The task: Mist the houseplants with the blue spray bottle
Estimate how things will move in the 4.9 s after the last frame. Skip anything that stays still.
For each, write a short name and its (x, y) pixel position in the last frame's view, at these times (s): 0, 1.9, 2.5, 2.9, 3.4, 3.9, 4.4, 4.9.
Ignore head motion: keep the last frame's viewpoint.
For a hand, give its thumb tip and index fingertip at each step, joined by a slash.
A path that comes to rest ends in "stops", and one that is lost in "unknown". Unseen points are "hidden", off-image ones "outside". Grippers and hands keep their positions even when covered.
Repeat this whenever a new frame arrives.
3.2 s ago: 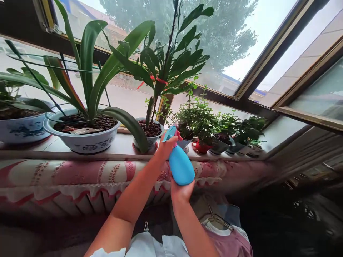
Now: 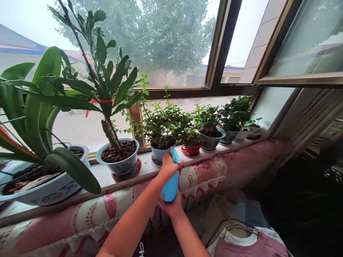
blue spray bottle: (171, 182) (171, 164) (171, 169) (170, 169) (176, 160) (166, 159) (131, 193) (129, 188)
left hand: (179, 160)/(174, 154) (175, 175)/(170, 163) (161, 167)/(166, 165) (162, 170)/(169, 168) (171, 172)/(173, 170) (162, 173)/(168, 168) (125, 207)/(126, 194) (123, 199)/(123, 188)
right hand: (173, 182)/(167, 182) (167, 152)/(168, 149) (172, 151)/(170, 148) (170, 154)/(168, 152) (173, 140)/(172, 132) (161, 138)/(161, 132) (122, 175)/(121, 164) (121, 168)/(117, 165)

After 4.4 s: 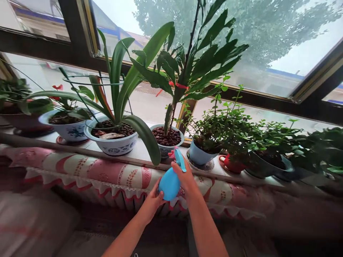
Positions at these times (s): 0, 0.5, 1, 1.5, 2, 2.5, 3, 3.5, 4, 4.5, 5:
blue spray bottle: (171, 180) (171, 175) (167, 177) (170, 168) (176, 166) (178, 170) (182, 173) (180, 174) (171, 177) (170, 179) (173, 182)
left hand: (163, 190)/(160, 177) (164, 182)/(159, 170) (160, 182)/(159, 170) (163, 173)/(164, 162) (165, 170)/(166, 158) (166, 173)/(167, 160) (168, 178)/(169, 159) (163, 179)/(165, 160) (159, 181)/(161, 162) (162, 182)/(161, 174) (164, 183)/(163, 177)
right hand: (172, 161)/(171, 151) (174, 156)/(170, 151) (168, 158)/(166, 150) (169, 144)/(168, 142) (177, 145)/(176, 137) (184, 149)/(181, 145) (190, 150)/(187, 148) (182, 155)/(183, 138) (173, 154)/(168, 152) (169, 157)/(169, 150) (177, 160)/(176, 155)

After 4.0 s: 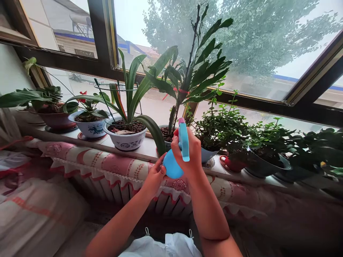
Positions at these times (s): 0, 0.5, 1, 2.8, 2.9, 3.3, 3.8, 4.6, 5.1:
blue spray bottle: (175, 159) (173, 169) (176, 173) (213, 254) outside (143, 249) (100, 163) (131, 132) (125, 178)
left hand: (165, 164)/(167, 153) (167, 171)/(166, 167) (169, 173)/(167, 170) outside/(214, 237) outside/(220, 239) (143, 227)/(144, 200) (88, 135)/(119, 132) (119, 125)/(137, 119) (132, 187)/(130, 172)
right hand: (176, 137)/(173, 136) (173, 149)/(173, 144) (180, 153)/(179, 149) unknown

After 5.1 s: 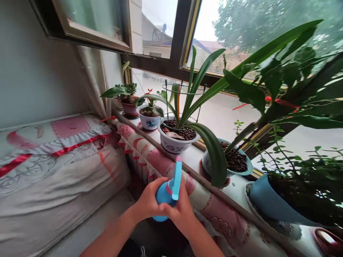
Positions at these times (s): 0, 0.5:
blue spray bottle: (167, 196) (164, 185)
left hand: (170, 210)/(171, 188) (154, 170)/(168, 171)
right hand: (163, 205)/(174, 169) (166, 170)/(173, 159)

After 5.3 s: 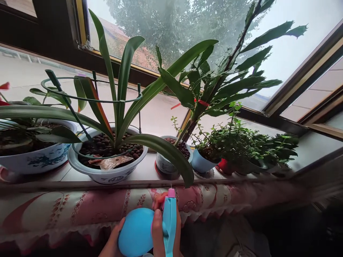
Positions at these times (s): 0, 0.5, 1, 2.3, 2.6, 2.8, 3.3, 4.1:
blue spray bottle: (145, 230) hidden hidden (162, 239) (161, 242) (160, 242) (131, 222) (112, 224)

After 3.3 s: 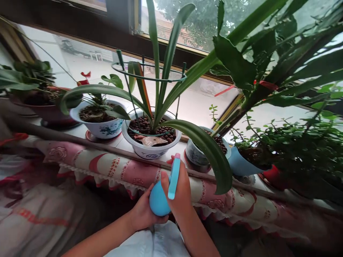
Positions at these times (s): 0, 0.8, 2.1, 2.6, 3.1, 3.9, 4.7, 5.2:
blue spray bottle: (163, 194) (152, 190) (120, 177) (112, 181) (117, 175) (137, 168) (136, 173) (98, 172)
right hand: (164, 171)/(169, 158) (146, 162)/(151, 149) (104, 154)/(101, 156) (86, 170)/(76, 160) (103, 159)/(93, 142) (131, 148)/(135, 124) (128, 155)/(130, 128) (76, 149)/(83, 137)

